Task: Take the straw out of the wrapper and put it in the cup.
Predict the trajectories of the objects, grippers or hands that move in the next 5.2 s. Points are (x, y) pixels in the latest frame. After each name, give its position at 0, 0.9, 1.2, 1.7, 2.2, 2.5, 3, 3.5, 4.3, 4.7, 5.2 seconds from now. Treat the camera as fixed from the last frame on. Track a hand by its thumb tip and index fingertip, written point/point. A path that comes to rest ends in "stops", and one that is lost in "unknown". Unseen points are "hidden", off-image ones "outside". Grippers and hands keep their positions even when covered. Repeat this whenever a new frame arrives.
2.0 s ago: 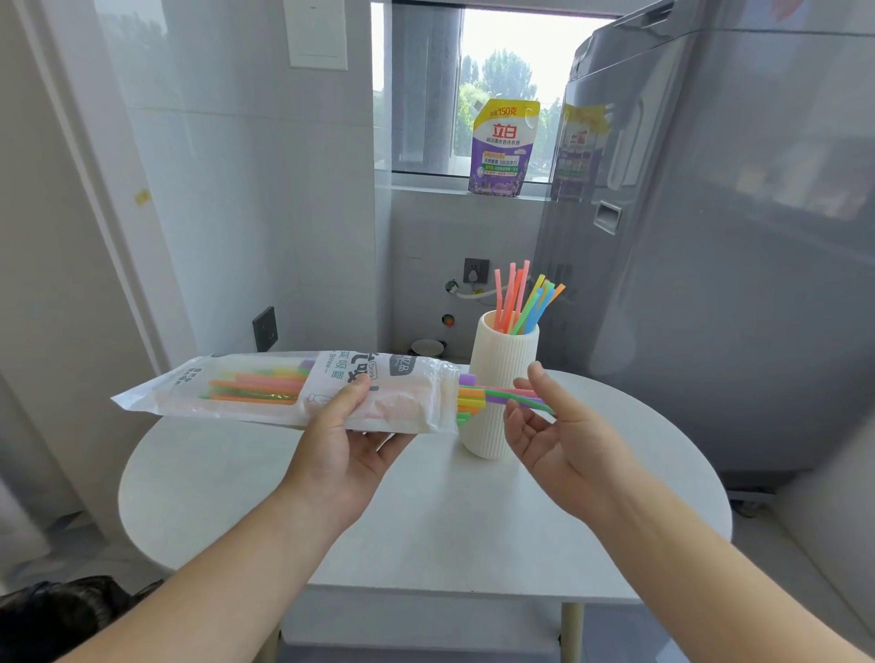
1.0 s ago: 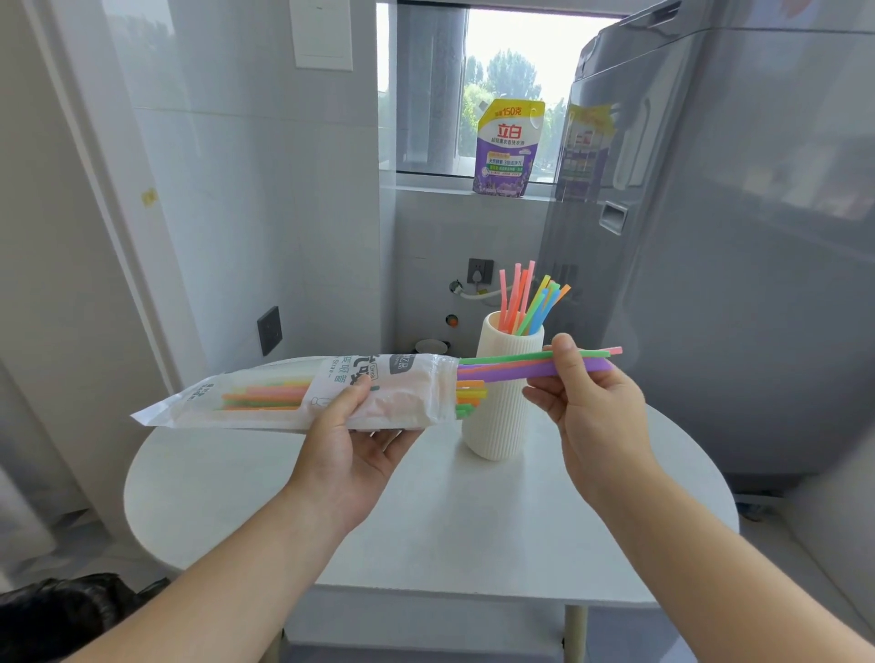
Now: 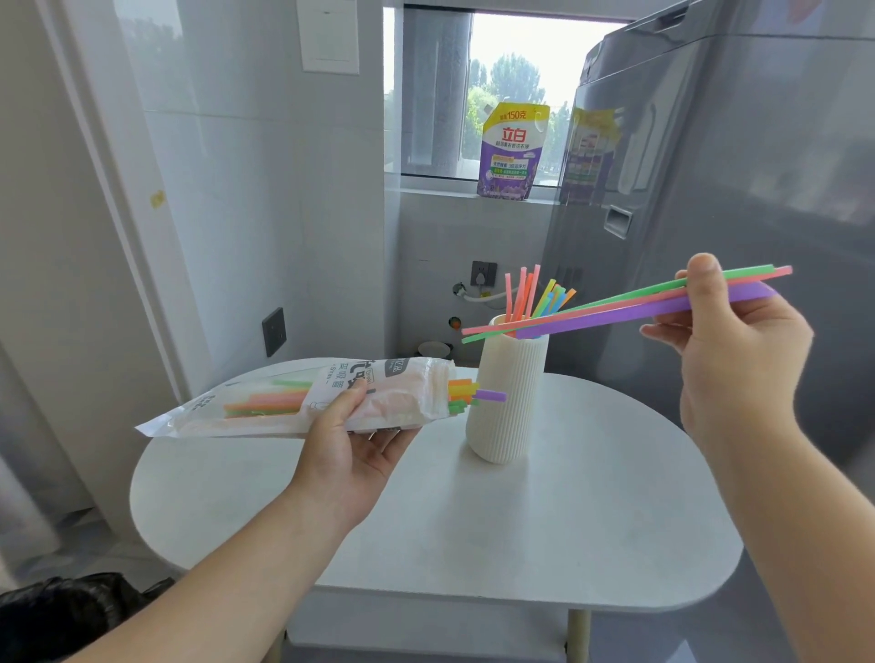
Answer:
clear plastic straw bag: (302, 399) (311, 396) (312, 396) (313, 395) (318, 392) (328, 369) (320, 369) (314, 380) (320, 395) (321, 397) (330, 399)
bunch of green, pink and purple straws: (622, 306) (581, 279) (536, 300) (516, 314) hidden hidden hidden hidden hidden hidden hidden
bunch of purple, green, orange and yellow straws: hidden hidden hidden hidden (489, 413) (507, 441) (501, 441) (498, 415) (498, 399) stops
left hand: (375, 380)/(377, 374) (382, 381)/(385, 374) (382, 382)/(386, 373) (384, 383)/(388, 373) (397, 381)/(403, 370) (415, 388)/(418, 365) (411, 387)/(409, 363) (400, 385)/(399, 362) (398, 388)/(399, 373) (396, 389)/(396, 374) (405, 391)/(405, 378)
right hand: (707, 251)/(679, 279) (594, 221)/(592, 256) (528, 249)/(547, 273) (519, 279)/(526, 253) (515, 388)/(493, 420) (505, 409)/(489, 434) (495, 417)/(487, 432) (510, 411)/(501, 419) (525, 392)/(520, 398) (544, 388)/(535, 395) (518, 389)/(512, 395)

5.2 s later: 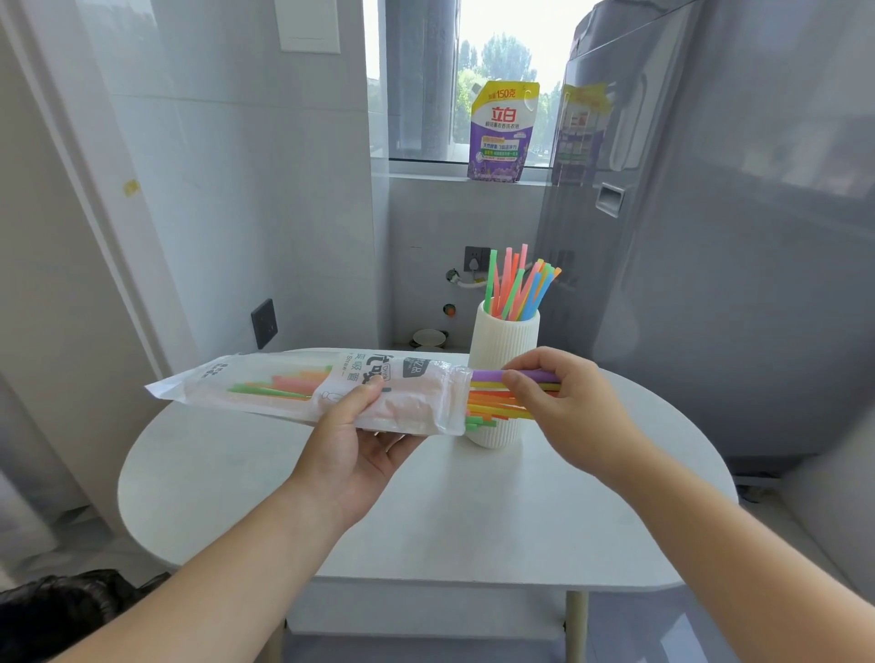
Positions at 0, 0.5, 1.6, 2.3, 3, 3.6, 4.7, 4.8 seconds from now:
clear plastic straw bag: (314, 388) (299, 387) (304, 387) (288, 388) (288, 389) (275, 393) (295, 390) (294, 390)
bunch of purple, green, orange and yellow straws: (488, 381) (489, 381) (491, 354) (534, 327) (549, 317) (601, 293) (603, 218) (602, 219)
left hand: (391, 378)/(393, 364) (380, 377)/(379, 364) (379, 375)/(382, 362) (360, 371)/(364, 363) (357, 368)/(362, 361) (348, 370)/(354, 362) (366, 375)/(364, 364) (365, 375)/(363, 364)
right hand: (507, 372)/(501, 378) (549, 377)/(544, 383) (560, 332)/(545, 329) (618, 296)/(600, 300) (622, 293)/(608, 288) (696, 256)/(683, 261) (639, 159)/(636, 163) (638, 158)/(636, 166)

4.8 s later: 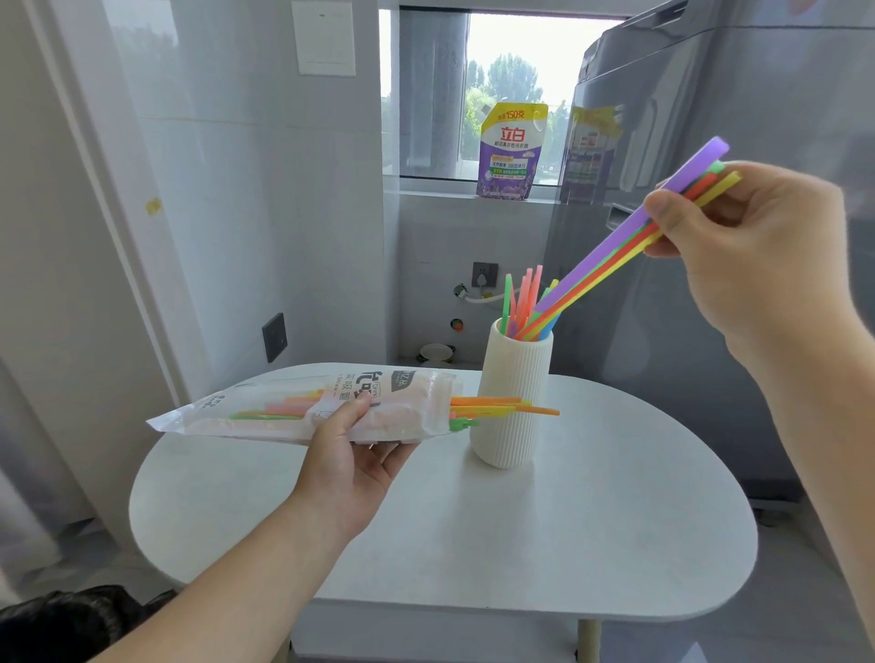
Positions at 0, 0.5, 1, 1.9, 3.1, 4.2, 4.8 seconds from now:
clear plastic straw bag: (309, 409) (312, 409) (313, 408) (321, 401) (330, 404) (322, 404) (299, 404)
bunch of purple, green, orange and yellow straws: (622, 246) (549, 279) (525, 316) hidden hidden hidden hidden
bunch of orange and yellow straws: (479, 405) (484, 408) (485, 409) (497, 421) (507, 401) (532, 380) (619, 327)
left hand: (380, 395)/(377, 383) (383, 396)/(380, 385) (384, 396)/(381, 384) (401, 393)/(403, 380) (405, 397)/(406, 383) (396, 392)/(399, 380) (376, 388)/(377, 381)
right hand: (658, 188)/(657, 197) (555, 227)/(564, 242) (518, 264)/(508, 255) (515, 403)/(510, 411) (566, 389)/(562, 394) (579, 362)/(574, 362) (669, 309)/(664, 303)

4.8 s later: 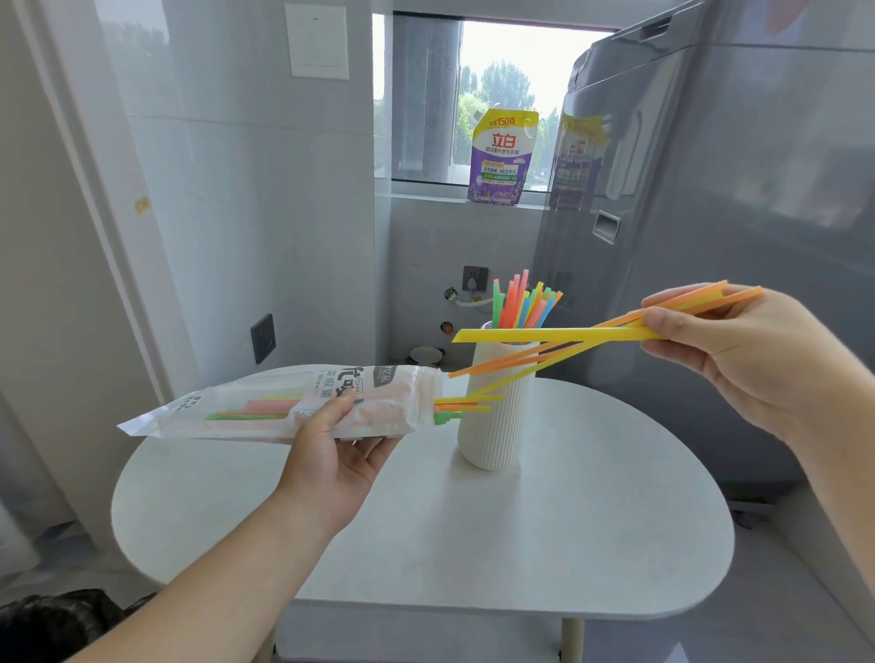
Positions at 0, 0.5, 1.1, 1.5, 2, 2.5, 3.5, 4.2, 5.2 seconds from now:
bunch of orange and yellow straws: (602, 331) (625, 278) (633, 255) (627, 261) (607, 285) (585, 276) (628, 277) stops
right hand: (649, 313)/(644, 308) (666, 261)/(668, 252) (667, 239)/(667, 226) (663, 246)/(661, 230) (637, 260)/(640, 252) (611, 243)/(617, 243) (678, 232)/(684, 241) (671, 225)/(683, 231) (662, 226)/(678, 237)

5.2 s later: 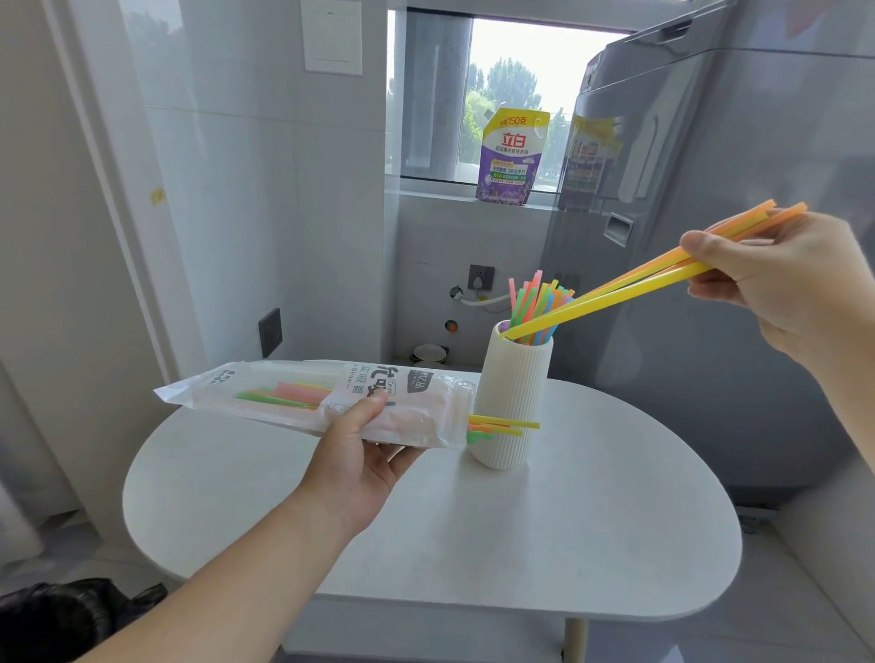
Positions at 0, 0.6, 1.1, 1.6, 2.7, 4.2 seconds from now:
bunch of orange and yellow straws: (649, 278) (652, 274) (610, 282) (535, 336) (520, 352) (603, 258)
right hand: (684, 231)/(700, 242) (688, 228)/(702, 236) (638, 236)/(650, 244) (547, 300)/(560, 303) (541, 299)/(552, 301) (638, 203)/(644, 199)

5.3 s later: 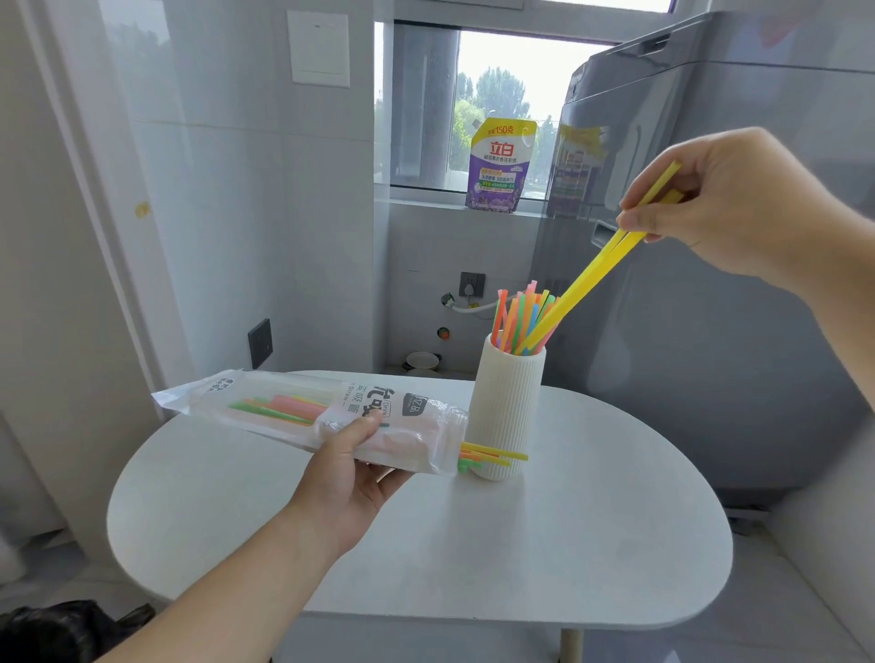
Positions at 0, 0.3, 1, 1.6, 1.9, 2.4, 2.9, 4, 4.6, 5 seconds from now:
bunch of orange and yellow straws: (597, 268) (571, 284) (513, 335) hidden hidden hidden hidden hidden hidden hidden
bunch of coral and yellow straws: hidden hidden hidden (480, 452) (484, 452) (486, 433) (492, 429) (650, 319) (630, 262) (560, 275)
left hand: (387, 415)/(390, 402) (388, 414)/(392, 400) (387, 413)/(391, 401) (392, 408)/(398, 394) (397, 410)/(401, 394) (392, 408)/(393, 392) (390, 405)/(394, 390) (372, 403)/(370, 390) (386, 409)/(387, 393) (390, 410)/(390, 391)
right hand: (622, 218)/(625, 213) (592, 233)/(594, 224) (497, 307)/(502, 272) (495, 427)/(487, 442) (488, 447)/(486, 456) (525, 427)/(519, 427) (511, 428)/(495, 435) (660, 301)/(655, 314) (627, 237)/(627, 258) (549, 257)/(562, 275)

